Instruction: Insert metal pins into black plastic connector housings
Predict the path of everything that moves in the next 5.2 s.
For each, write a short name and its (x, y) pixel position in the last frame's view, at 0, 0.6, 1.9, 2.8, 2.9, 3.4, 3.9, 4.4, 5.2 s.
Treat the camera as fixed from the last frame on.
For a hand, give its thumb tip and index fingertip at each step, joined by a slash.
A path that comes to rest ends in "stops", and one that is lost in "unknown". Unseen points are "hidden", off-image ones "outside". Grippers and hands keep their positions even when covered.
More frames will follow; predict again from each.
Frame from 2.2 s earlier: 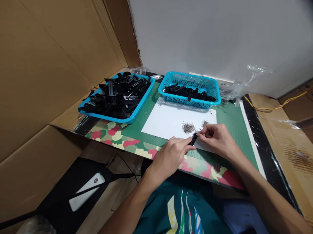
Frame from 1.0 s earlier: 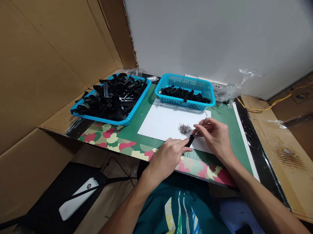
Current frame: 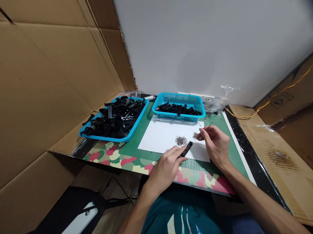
black plastic connector housing: (187, 149) (170, 135) (178, 142) (176, 141) (176, 142) (175, 137) (178, 144) stops
left hand: (184, 157)/(191, 147) (172, 144)/(175, 143) (183, 151)/(179, 155) (179, 150)/(175, 154) (180, 152)/(176, 156) (177, 148)/(181, 147) (181, 153)/(176, 139) (183, 155)/(176, 141) (182, 156)/(177, 141)
right hand: (201, 130)/(201, 133) (190, 137)/(188, 138) (181, 149)/(179, 152) (181, 152)/(176, 153) (180, 152)/(177, 155) (189, 147)/(185, 148) (186, 154)/(182, 155) (185, 156)/(181, 156) (186, 157)/(181, 156)

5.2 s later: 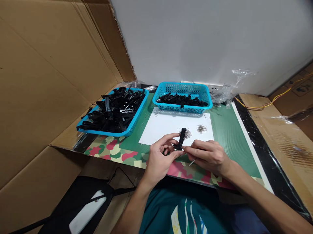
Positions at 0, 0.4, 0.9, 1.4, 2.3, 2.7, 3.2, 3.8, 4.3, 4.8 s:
black plastic connector housing: (181, 139) (182, 139) (184, 139) (184, 146) (186, 147) (185, 147) (183, 121) (178, 95) hidden hidden
thin metal rod tool: (192, 162) (193, 163) (193, 156) (194, 146) (194, 130) (190, 136) (219, 118) (207, 123) hidden hidden
left hand: (185, 151)/(179, 135) (185, 150)/(180, 134) (185, 149)/(183, 136) (187, 146)/(187, 138) (184, 149)/(187, 146) (181, 149)/(187, 150) (182, 126)/(181, 122) (181, 94)/(180, 93) (143, 94)/(141, 93) (136, 96)/(133, 97)
right hand: (189, 153)/(183, 151) (189, 152)/(183, 151) (189, 149)/(183, 149) (191, 144)/(186, 146) (185, 137)/(188, 139) (185, 140)/(188, 147) (209, 120)/(208, 121) (205, 127)/(201, 126) (212, 119)/(205, 119) (198, 133)/(198, 134)

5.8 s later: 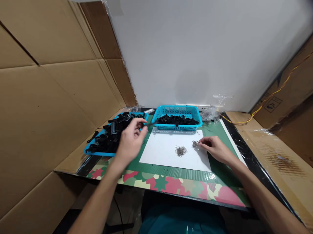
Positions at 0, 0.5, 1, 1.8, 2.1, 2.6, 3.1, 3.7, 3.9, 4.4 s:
black plastic connector housing: (147, 125) (177, 150) (178, 148) (177, 147) (179, 150) (181, 150) (185, 161) stops
left hand: (147, 128)/(147, 123) (176, 155)/(179, 151) (178, 157)/(184, 156) (177, 156)/(182, 156) (180, 157)/(183, 160) (179, 158)/(183, 159) (188, 166)/(189, 161) (185, 164)/(189, 167) (186, 164)/(189, 167) (187, 164)/(188, 163)
right hand: (198, 143)/(199, 149) (197, 144)/(196, 147) (196, 143)/(195, 145) (192, 140)/(193, 143) (182, 155)/(183, 159) (184, 154)/(184, 157) (194, 157)/(196, 161) (192, 157)/(193, 160) stops

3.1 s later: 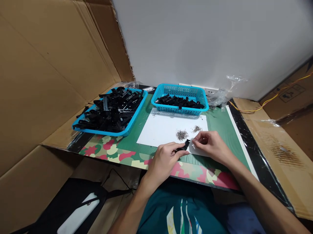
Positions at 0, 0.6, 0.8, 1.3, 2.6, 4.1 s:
left hand: (187, 151)/(188, 146) (185, 148)/(187, 152) (186, 149)/(188, 152) (187, 149)/(187, 148) (188, 149)/(188, 154) (185, 144)/(185, 152)
right hand: (193, 142)/(195, 146) (191, 142)/(192, 145) (190, 143)/(193, 146) (191, 143)/(193, 147) (190, 142)/(194, 148) (191, 133)/(192, 138)

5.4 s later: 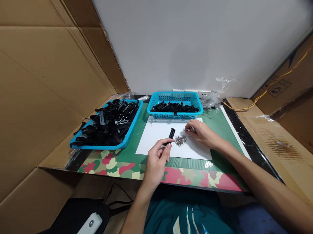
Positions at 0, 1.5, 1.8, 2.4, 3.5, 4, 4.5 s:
thin metal rod tool: hidden hidden hidden hidden (186, 147) (187, 148) (189, 153)
left hand: (171, 144)/(173, 140) (172, 145)/(177, 144) (173, 145)/(177, 144) (173, 146)/(176, 145) (172, 145)/(176, 149) (173, 145)/(175, 151) (170, 146)/(168, 138)
right hand: (187, 131)/(186, 133) (186, 132)/(184, 134) (185, 130)/(183, 131) (186, 132)/(183, 133) (176, 146)/(172, 148) (175, 147)/(174, 148) (179, 144)/(176, 147)

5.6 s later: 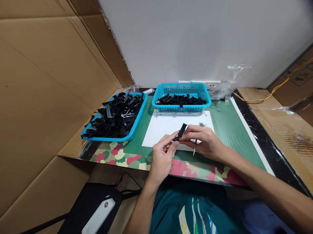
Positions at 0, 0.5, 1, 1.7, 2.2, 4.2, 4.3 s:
black plastic connector housing: (180, 133) (180, 139) (186, 142) (190, 143) (188, 144) (176, 151) (176, 151)
thin metal rod tool: (195, 148) (197, 144) (196, 135) (191, 125) (189, 127) hidden hidden
left hand: (180, 140)/(181, 131) (178, 138)/(182, 132) (184, 144)/(184, 141) (186, 147)/(187, 145) (186, 147)/(188, 143) (184, 146)/(187, 149) (184, 145)/(187, 149)
right hand: (183, 140)/(179, 143) (185, 138)/(182, 140) (190, 140)/(186, 139) (185, 133)/(189, 129) (183, 134)/(189, 133) (182, 179)/(179, 171) unknown

